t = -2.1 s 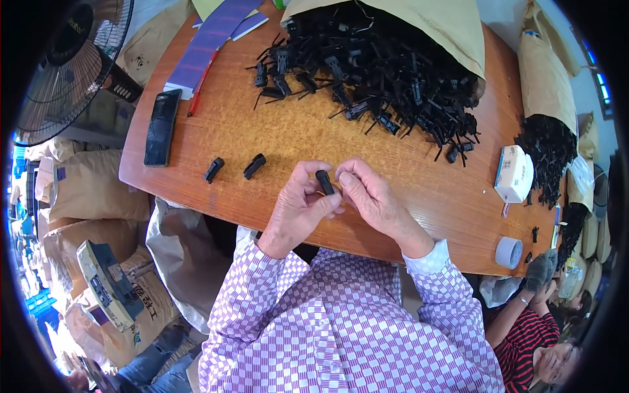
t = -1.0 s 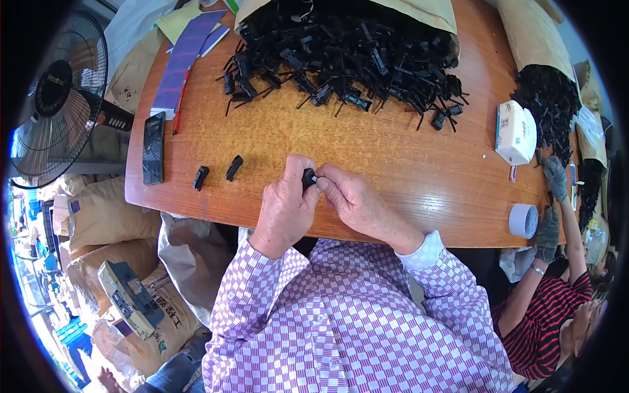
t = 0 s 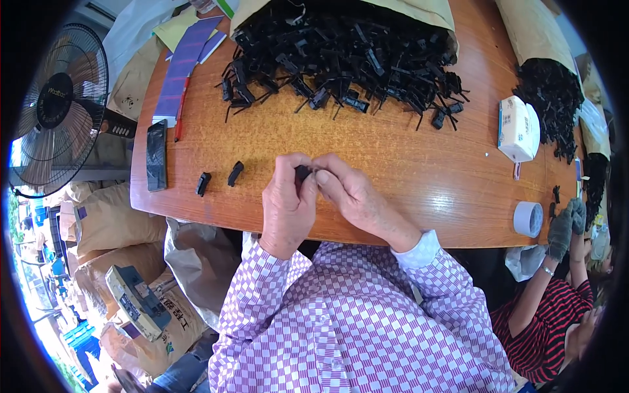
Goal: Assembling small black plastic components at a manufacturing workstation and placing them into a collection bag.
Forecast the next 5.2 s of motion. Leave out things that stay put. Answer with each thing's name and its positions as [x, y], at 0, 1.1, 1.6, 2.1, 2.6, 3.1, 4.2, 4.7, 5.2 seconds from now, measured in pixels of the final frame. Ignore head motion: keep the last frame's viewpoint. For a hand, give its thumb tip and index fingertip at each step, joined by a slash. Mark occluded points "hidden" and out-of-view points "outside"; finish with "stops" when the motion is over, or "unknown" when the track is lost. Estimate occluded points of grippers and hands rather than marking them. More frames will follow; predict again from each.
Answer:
small black plastic component: [303, 174] [300, 187] [310, 182] [279, 179] [224, 171] stops
small black plastic component: hidden hidden hidden hidden hidden hidden [305, 194] [303, 187] [344, 195]
small black plastic component: [355, 103] [355, 103] [355, 103] [355, 103] [360, 115] [381, 141] [341, 150] stops
left hand: [311, 176]/[304, 160] [306, 195]/[305, 168] [309, 190]/[309, 165] [268, 186]/[270, 164] [225, 178]/[218, 157] [342, 159]/[350, 151] [317, 203]/[304, 184] [308, 192]/[298, 169] [336, 192]/[346, 166]
right hand: [320, 172]/[316, 176] [315, 179]/[304, 175] [319, 181]/[304, 175] [310, 165]/[308, 146] [367, 127]/[373, 112] [392, 154]/[394, 140] [317, 199]/[317, 201] [335, 182]/[329, 178] [352, 183]/[342, 181]

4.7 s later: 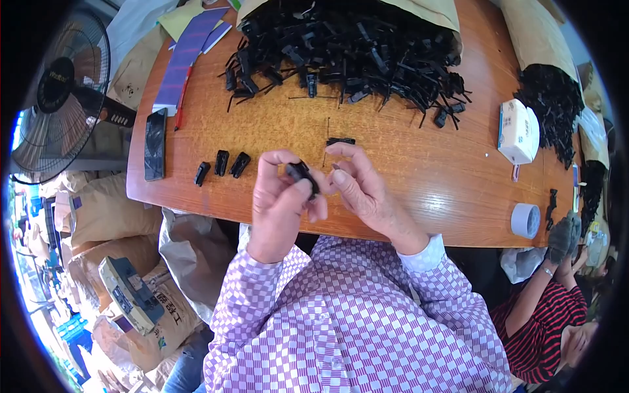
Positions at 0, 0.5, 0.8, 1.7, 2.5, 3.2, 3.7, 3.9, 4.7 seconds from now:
small black plastic component: [302, 179] [339, 188] [331, 186] [306, 177] [213, 147] stops
small black plastic component: [341, 142] [341, 142] [341, 142] [341, 142] [328, 197] [305, 198] [303, 194] [289, 180] [323, 196]
left hand: [307, 183]/[297, 160] [336, 183]/[345, 158] [334, 195]/[339, 165] [296, 190]/[298, 169] [311, 188]/[331, 175] [319, 209]/[307, 186] [304, 200]/[297, 185] [304, 184]/[294, 165] [325, 204]/[333, 175]
right hand: [335, 174]/[328, 170] [352, 175]/[342, 174] [334, 181]/[335, 178] [303, 181]/[295, 171] [345, 203]/[335, 179] [319, 206]/[317, 200] [305, 197]/[307, 200] [324, 181]/[318, 180] [329, 190]/[323, 182]

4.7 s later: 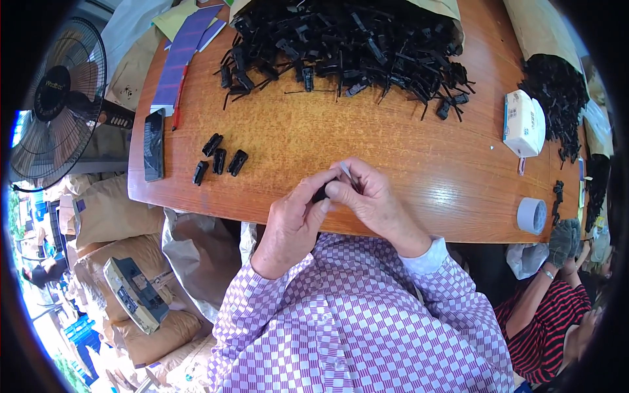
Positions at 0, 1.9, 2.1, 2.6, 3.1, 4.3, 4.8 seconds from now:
small black plastic component: [322, 192] [229, 152] stops
small black plastic component: [356, 89] [325, 146] [314, 156] [299, 159] [308, 149] [307, 160] [332, 149]
left hand: [325, 201]/[332, 170] [335, 166]/[323, 133] [319, 169]/[310, 140] [297, 170]/[295, 142] [305, 163]/[305, 141] [297, 159]/[301, 135] [338, 164]/[334, 132]
right hand: [328, 186]/[322, 178] [326, 153]/[325, 156] [317, 149]/[313, 141] [302, 164]/[295, 153] [315, 155]/[303, 143] [321, 151]/[318, 151] [338, 150]/[341, 156]

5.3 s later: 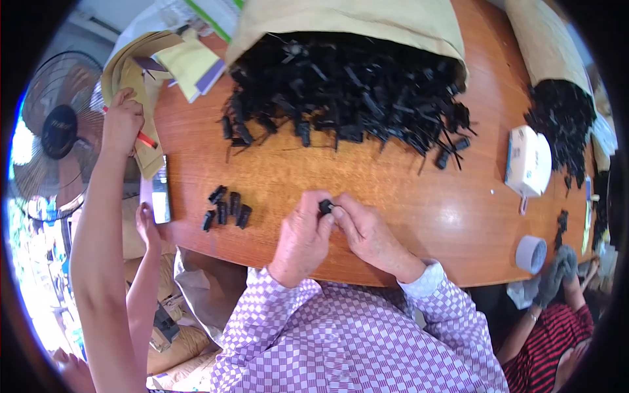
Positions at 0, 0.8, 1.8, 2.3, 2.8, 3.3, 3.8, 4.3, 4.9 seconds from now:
small black plastic component: [325, 206] [238, 217] [214, 222] stops
small black plastic component: hidden hidden [320, 216] [320, 231] [312, 233] [307, 233] [314, 234] [287, 235] [308, 245]
left hand: [330, 213]/[328, 198] [244, 231]/[239, 218] [325, 231]/[324, 200] [328, 244]/[320, 220] [321, 242]/[313, 224] [312, 240]/[304, 225] [323, 241]/[313, 226] [287, 237]/[285, 217] [309, 257]/[316, 229]
right hand: [336, 212]/[336, 213] [338, 219]/[335, 209] [328, 220]/[330, 222] [331, 233]/[331, 233] [322, 241]/[320, 241] [312, 236]/[313, 236] [324, 240]/[322, 239] [323, 237]/[315, 230] [311, 248]/[308, 237]

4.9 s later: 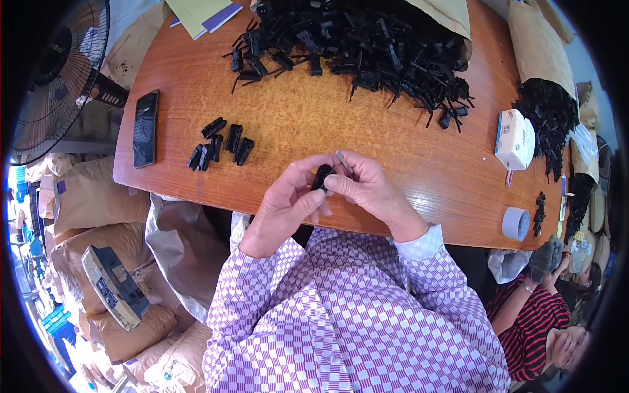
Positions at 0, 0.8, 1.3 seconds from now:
small black plastic component: [321, 179] [335, 167] [310, 159]
left hand: [323, 192]/[331, 162] [334, 176]/[339, 151] [301, 169]/[313, 147]
right hand: [326, 181]/[319, 172] [347, 168]/[330, 160] [379, 156]/[387, 140]

